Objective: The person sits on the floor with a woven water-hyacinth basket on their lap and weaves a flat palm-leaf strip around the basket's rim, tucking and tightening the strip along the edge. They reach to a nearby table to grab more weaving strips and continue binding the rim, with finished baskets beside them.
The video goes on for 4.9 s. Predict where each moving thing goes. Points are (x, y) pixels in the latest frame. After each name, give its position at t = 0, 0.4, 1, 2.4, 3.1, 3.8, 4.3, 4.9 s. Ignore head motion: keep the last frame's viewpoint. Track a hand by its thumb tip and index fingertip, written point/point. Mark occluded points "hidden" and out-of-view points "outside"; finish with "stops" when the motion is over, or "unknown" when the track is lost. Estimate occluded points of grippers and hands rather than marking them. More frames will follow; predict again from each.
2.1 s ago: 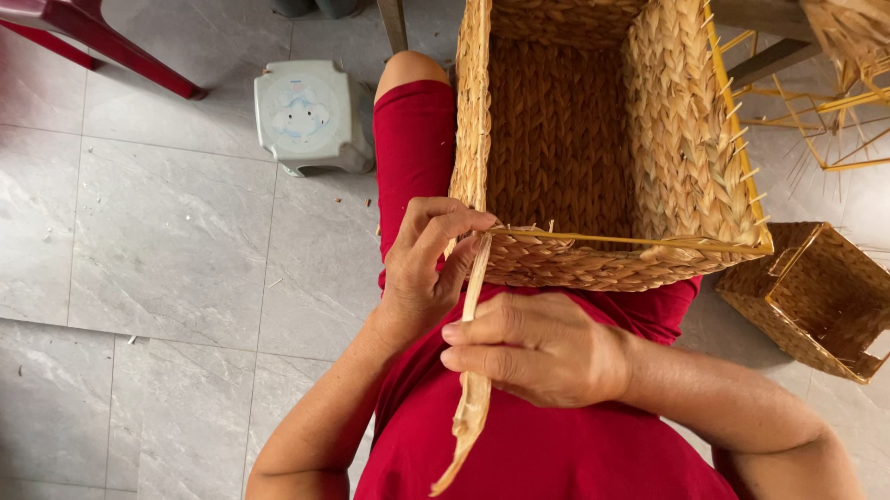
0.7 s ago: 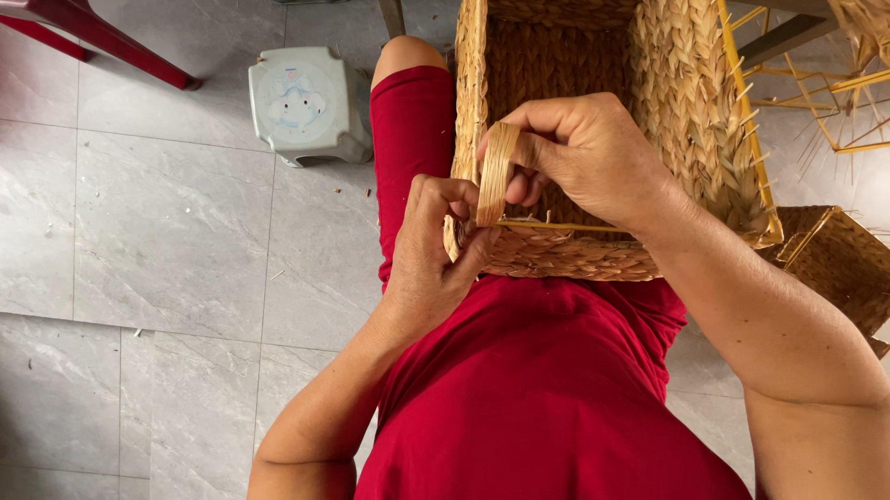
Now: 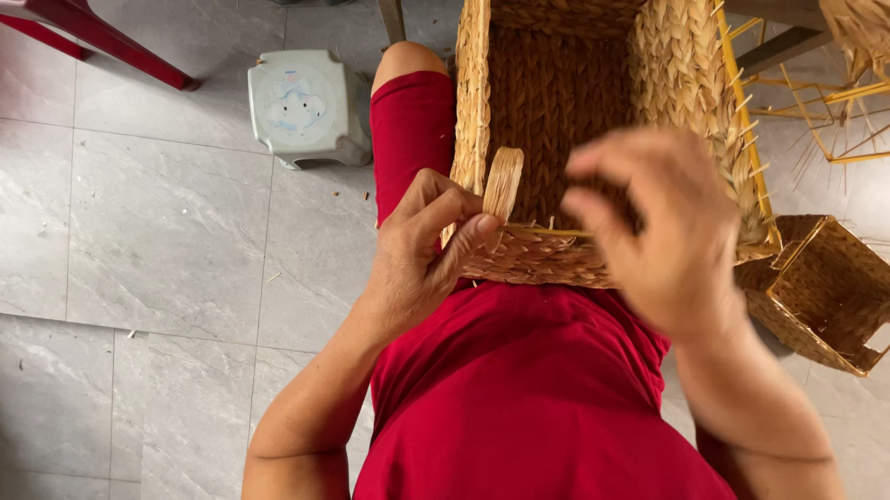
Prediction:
large woven water-hyacinth basket: (591, 118) (592, 134) (592, 133) (629, 137) (601, 130) stops
flat dried weaving strip: (503, 178) (485, 271) (486, 325) (496, 130) (517, 171) (514, 169) (506, 181) (506, 249)
left hand: (493, 223)/(486, 218) (484, 217)/(474, 211) (478, 211)/(471, 209) (480, 220)/(484, 220) (503, 247)/(487, 231) (505, 250)/(484, 218) (496, 254)/(486, 222) (494, 213)/(489, 221)
right hand: (551, 201)/(567, 168) (504, 347)/(496, 349) (488, 304)/(472, 300) (500, 119)/(492, 81) (525, 150)/(510, 150) (523, 151)/(507, 157) (519, 201)/(521, 187) (512, 300)/(512, 305)

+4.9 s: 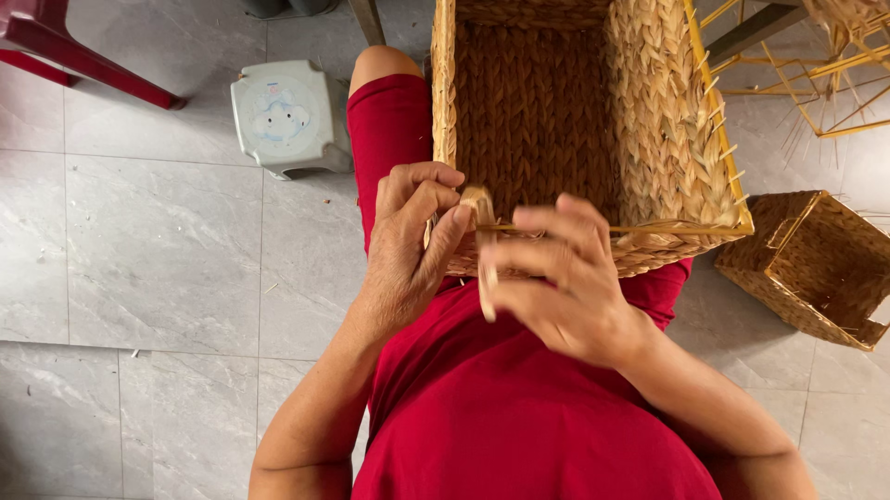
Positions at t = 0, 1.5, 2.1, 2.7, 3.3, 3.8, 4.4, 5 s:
flat dried weaving strip: (484, 243) (500, 123) (493, 167) (486, 182) (485, 197) (489, 191) (499, 302) (511, 325)
left hand: (469, 208)/(466, 216) (461, 234)/(473, 216) (483, 242)/(470, 224) (488, 234)/(460, 216) (484, 247)/(469, 210) (485, 215)/(475, 208) (484, 217)/(471, 209) (487, 228)/(501, 217)
right hand: (493, 293)/(492, 298) (483, 171)/(492, 114) (500, 140)/(482, 138) (496, 164)/(467, 157) (490, 193)/(471, 176) (495, 264)/(500, 255) (504, 290)/(502, 283) (505, 325)/(498, 310)

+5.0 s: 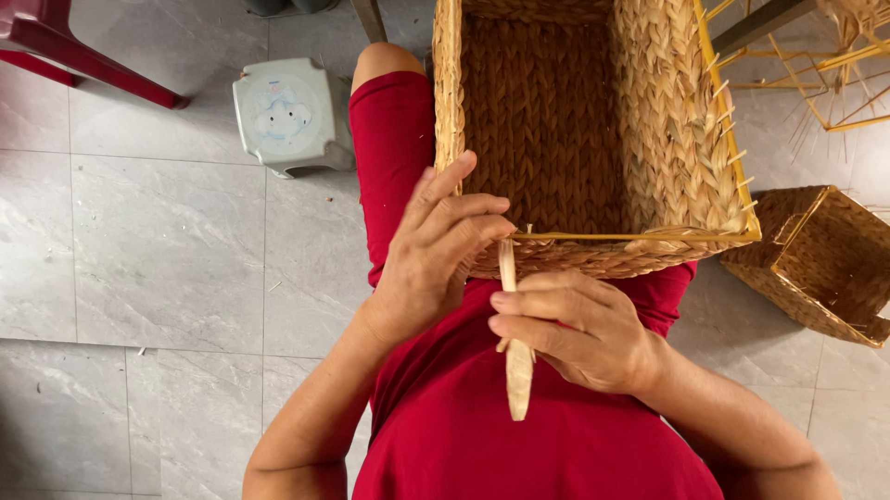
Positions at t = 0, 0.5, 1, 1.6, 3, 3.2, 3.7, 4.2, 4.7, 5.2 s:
flat dried weaving strip: (515, 333) (502, 149) (506, 191) (503, 209) (565, 287) (563, 299) (508, 171) (528, 203) (525, 218) (529, 211)
left hand: (490, 234)/(504, 223) (496, 222)/(494, 222) (500, 242)/(492, 217) (498, 251)/(485, 219) (510, 244)/(513, 230) (505, 243)/(514, 234) (514, 226)/(509, 222) (522, 241)/(510, 226) (516, 242)/(502, 226) (515, 247)/(505, 228)
right hand: (508, 332)/(501, 318) (515, 135)/(493, 121) (521, 171)/(502, 166) (512, 199)/(496, 191) (548, 290)/(542, 277) (547, 307)/(542, 294) (519, 201)/(491, 177) (541, 182)/(526, 176) (538, 202)/(523, 193) (548, 192)/(528, 184)

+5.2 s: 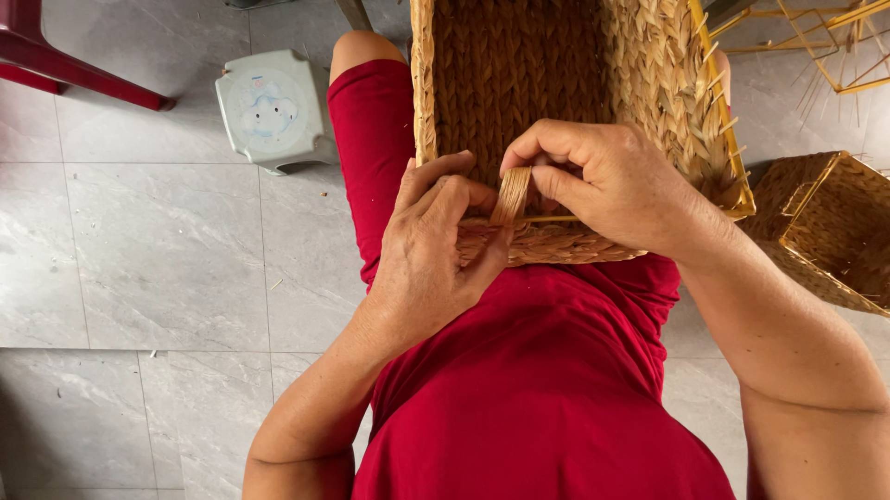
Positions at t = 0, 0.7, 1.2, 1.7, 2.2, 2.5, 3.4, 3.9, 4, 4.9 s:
flat dried weaving strip: (513, 192) (513, 194) (514, 189) (513, 202) (537, 252) (541, 258) (550, 177) (542, 227) (542, 229) (553, 226)
left hand: (501, 230)/(488, 211) (490, 221)/(487, 213) (503, 208)/(488, 204) (510, 193)/(487, 205) (511, 223)/(513, 210) (508, 234)/(519, 216) (529, 210)/(502, 210) (513, 228)/(525, 214) (513, 225)/(527, 213) (527, 226)/(535, 217)
right hand: (533, 171)/(512, 163) (531, 189)/(512, 179) (533, 200)/(518, 164) (525, 250)/(527, 249) (556, 289)/(571, 290) (561, 294)/(576, 297) (634, 213)/(620, 215) (551, 237)/(553, 222) (549, 234)/(548, 232) (567, 231)/(561, 235)

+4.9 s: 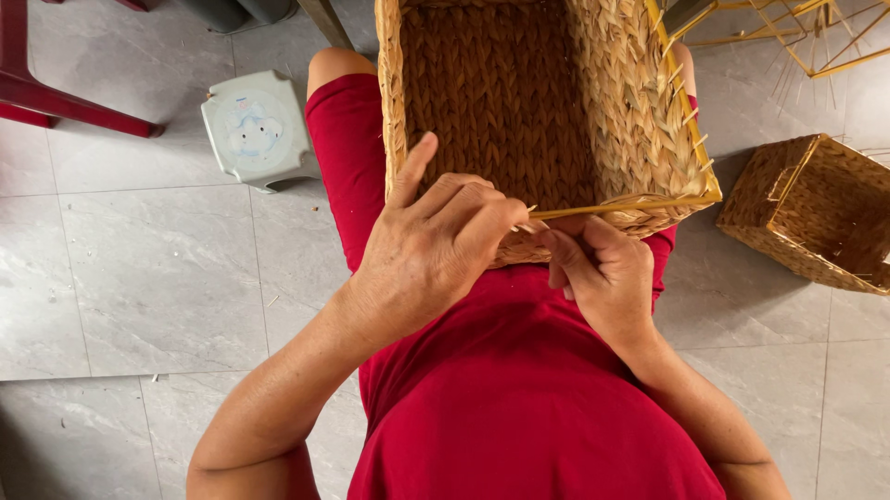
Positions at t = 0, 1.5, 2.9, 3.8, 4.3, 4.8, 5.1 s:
large woven water-hyacinth basket: (528, 108) (530, 107) (529, 82) (511, 128) (518, 108) (523, 77) (522, 90)
flat dried weaving strip: (531, 226) (535, 184) (531, 239) (507, 297) (521, 274) (523, 254) (525, 238)
long dried weaving strip: hidden hidden hidden outside outside outside (633, 233)
left hand: (505, 228)/(510, 218) (522, 201)/(502, 207) (518, 228)/(518, 228) (498, 288)/(486, 291) (509, 260)/(503, 265) (515, 241)/(523, 226) (493, 225)/(505, 182)
right hand: (547, 231)/(542, 235) (568, 200)/(573, 175) (857, 80)/(799, 104) outside outside (826, 315)/(843, 266) (769, 313)/(749, 291)

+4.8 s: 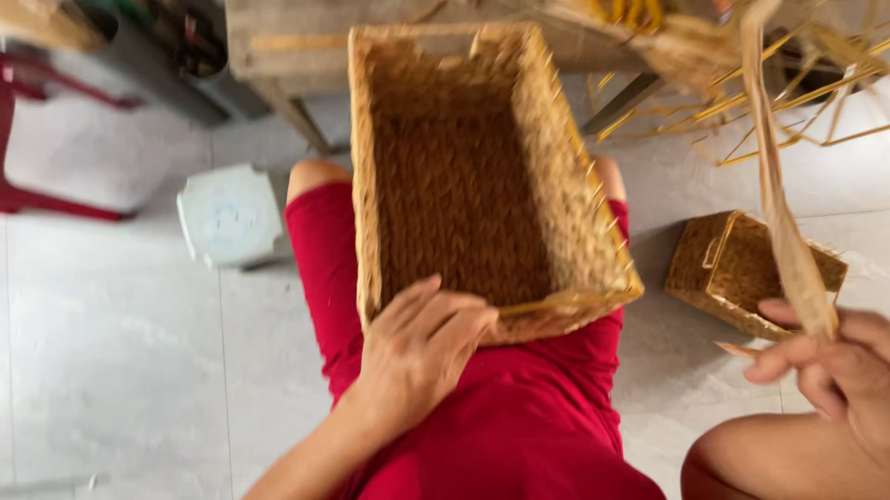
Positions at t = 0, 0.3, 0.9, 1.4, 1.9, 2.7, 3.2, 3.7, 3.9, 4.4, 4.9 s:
large woven water-hyacinth basket: (476, 187) (474, 200) (479, 213) stops
flat dried weaving strip: (487, 339) (486, 327) (470, 313) (473, 321) (473, 313) (473, 313) (473, 313) (474, 315) (474, 315) (478, 325) (480, 327)
long dried weaving strip: (776, 208) (589, 304) (575, 324) (577, 362) (528, 302) (502, 353) (510, 368) (545, 315) (546, 323) (524, 312) (520, 310)
left hand: (478, 328)/(485, 314) (457, 314)/(465, 279) (476, 358)/(461, 317) (468, 337)/(462, 323) (445, 340)/(398, 314) (470, 324)/(469, 323) (454, 334)/(444, 332) (475, 345)/(473, 309) (463, 314)/(468, 300) (459, 315)/(466, 301) (473, 307)/(467, 303)
right hand: (757, 379)/(761, 334) (716, 376)/(696, 355) (671, 368)/(655, 357) (686, 393)/(663, 389) (568, 362)/(548, 363) (545, 381)/(534, 411) (564, 396)/(554, 406) (564, 329)/(564, 318) (567, 327)/(572, 313) (537, 313)/(550, 306) (506, 325)/(510, 320)

